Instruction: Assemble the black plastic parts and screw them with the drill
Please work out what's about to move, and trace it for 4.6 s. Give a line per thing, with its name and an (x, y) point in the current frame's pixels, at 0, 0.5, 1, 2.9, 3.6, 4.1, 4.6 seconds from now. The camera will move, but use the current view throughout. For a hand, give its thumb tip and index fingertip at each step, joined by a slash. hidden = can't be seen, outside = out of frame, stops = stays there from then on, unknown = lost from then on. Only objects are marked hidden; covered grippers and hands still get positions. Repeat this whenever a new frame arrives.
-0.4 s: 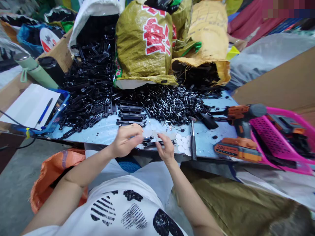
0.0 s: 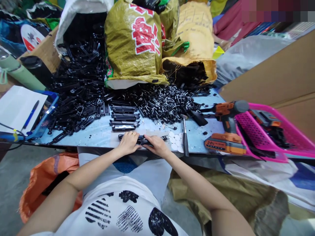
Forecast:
orange and gray cordless drill: (228, 125) (228, 125) (228, 125) (196, 104) (116, 80) (116, 93) (113, 100)
black plastic folding assembly: (142, 139) (141, 138) (142, 174) hidden hidden hidden hidden
left hand: (142, 147)/(139, 137) (142, 146)/(139, 136) (134, 160)/(131, 159) (137, 117)/(129, 107) (137, 118)/(129, 107) (136, 123)/(127, 113) (134, 135)/(127, 122)
right hand: (146, 145)/(144, 135) (147, 144)/(142, 136) (154, 171)/(155, 162) (177, 103)/(176, 98) (114, 93)/(117, 90) (114, 104)/(116, 102) (112, 110)/(114, 106)

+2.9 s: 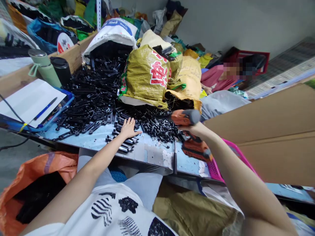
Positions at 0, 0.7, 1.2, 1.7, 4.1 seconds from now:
orange and gray cordless drill: (192, 133) (137, 101) (137, 111) (133, 115) (158, 113)
left hand: (141, 131)/(135, 120) (140, 131)/(134, 120) (140, 136)/(133, 125) (137, 146)/(132, 133) (127, 151)/(127, 138)
right hand: (177, 128)/(177, 124) (129, 108)/(131, 106) (129, 117)/(130, 115) (126, 121)/(127, 119) (146, 116)/(148, 114)

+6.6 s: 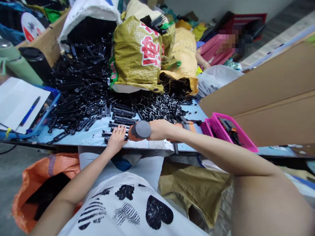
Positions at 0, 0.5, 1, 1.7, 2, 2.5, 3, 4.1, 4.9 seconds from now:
orange and gray cordless drill: (158, 132) (209, 130) (206, 129) stops
bunch of black plastic assemblies: (121, 122) (121, 122) (121, 122) (127, 120) (122, 119) (125, 127) (126, 132) (114, 126) (120, 132)
left hand: (127, 140)/(126, 127) (131, 139)/(128, 136) (129, 140)/(128, 135) (131, 131)/(128, 127) (136, 136)/(134, 133) (123, 131)/(125, 132) (115, 126)/(120, 127) (113, 131)/(107, 129) (116, 131)/(112, 130)
right hand: (147, 139)/(146, 134) (200, 120)/(200, 121) (204, 122)/(215, 121) (146, 117)/(144, 115) (127, 110)/(124, 106) (123, 124)/(121, 119) (116, 122)/(118, 120) (127, 107)/(134, 106) (117, 124)/(118, 123)

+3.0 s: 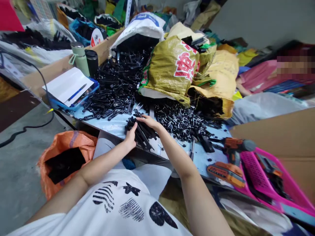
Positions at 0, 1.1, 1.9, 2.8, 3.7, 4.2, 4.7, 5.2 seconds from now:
bunch of black plastic assemblies: (141, 132) (133, 124) (136, 130) (76, 162) hidden hidden hidden hidden
black plastic slotted base: hidden hidden hidden hidden (154, 111) (152, 127) (156, 130) (154, 129)
short black plastic arm: hidden hidden hidden hidden (116, 113) (141, 120) (148, 128) (152, 127)
left hand: (136, 121)/(139, 124) (133, 123)/(128, 121) (136, 124)/(132, 124) (72, 151)/(70, 151) (119, 114)/(116, 113) (140, 120)/(138, 121) (148, 130)/(151, 125) (151, 126)/(154, 121)
right hand: (137, 118)/(139, 118) (150, 108)/(157, 109) (138, 119)/(138, 120) unknown

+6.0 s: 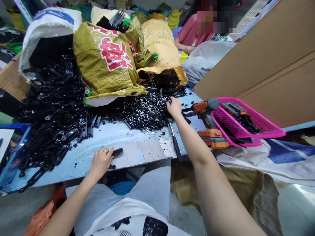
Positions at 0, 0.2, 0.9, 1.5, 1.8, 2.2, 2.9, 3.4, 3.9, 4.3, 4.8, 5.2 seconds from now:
black plastic slotted base: (115, 153) (115, 153) (116, 153) (115, 154) (114, 154) (112, 155) (110, 158) (116, 154) stops
long black plastic arm: hidden hidden (181, 115) (166, 127) (130, 165) (122, 167) (121, 165) (126, 162) (126, 162) (126, 162) (126, 162) (120, 161)
thin metal strip: hidden hidden hidden hidden hidden hidden hidden (100, 121) (99, 156) (115, 155) (115, 155) (118, 152)
left hand: (112, 155)/(115, 148) (114, 156)/(115, 149) (113, 156)/(115, 149) (117, 157)/(118, 151) (117, 155)/(120, 148) (126, 166)/(120, 152) (123, 163)/(118, 154) (106, 122)/(109, 121) (98, 154)/(100, 156) (103, 156)/(105, 157) (102, 160)/(106, 153) (114, 160)/(116, 151)
right hand: (168, 102)/(171, 98) (178, 105)/(180, 104) (179, 117)/(182, 121) (164, 128)/(169, 123) (135, 161)/(136, 156) (128, 163)/(133, 158) (127, 158)/(130, 154) (134, 133)/(134, 130) (132, 124)/(130, 121) (128, 142)/(126, 142) (129, 149)/(126, 151) (128, 150)/(126, 151)

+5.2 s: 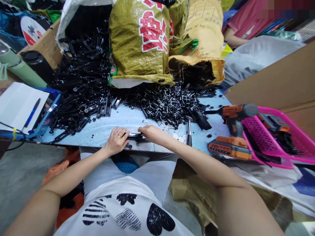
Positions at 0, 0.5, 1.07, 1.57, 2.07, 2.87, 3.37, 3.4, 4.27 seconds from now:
black plastic slotted base: (133, 136) (137, 138) (137, 138) (134, 141) (151, 193) (124, 113) stops
long black plastic arm: (142, 139) (147, 137) (151, 139) (148, 145) (172, 210) hidden hidden hidden hidden
black plastic slotted base: hidden hidden hidden hidden hidden (136, 102) (133, 136) (133, 135) (135, 131)
short black plastic arm: hidden hidden hidden hidden hidden (81, 88) (96, 103) (97, 104) (124, 131)
left hand: (128, 140)/(131, 133) (137, 143)/(136, 134) (140, 144)/(137, 134) (132, 138)/(127, 140) (128, 189)/(146, 164) (88, 91)/(85, 90) (112, 126)/(114, 126) (114, 130)/(116, 130) (124, 135)/(124, 131)
right hand: (143, 135)/(141, 135) (145, 145)/(140, 136) (144, 143)/(140, 135) (145, 149)/(151, 144) (148, 156)/(135, 144) (133, 103)/(132, 103) (135, 140)/(131, 132) (135, 140)/(131, 132) (135, 133)/(135, 125)

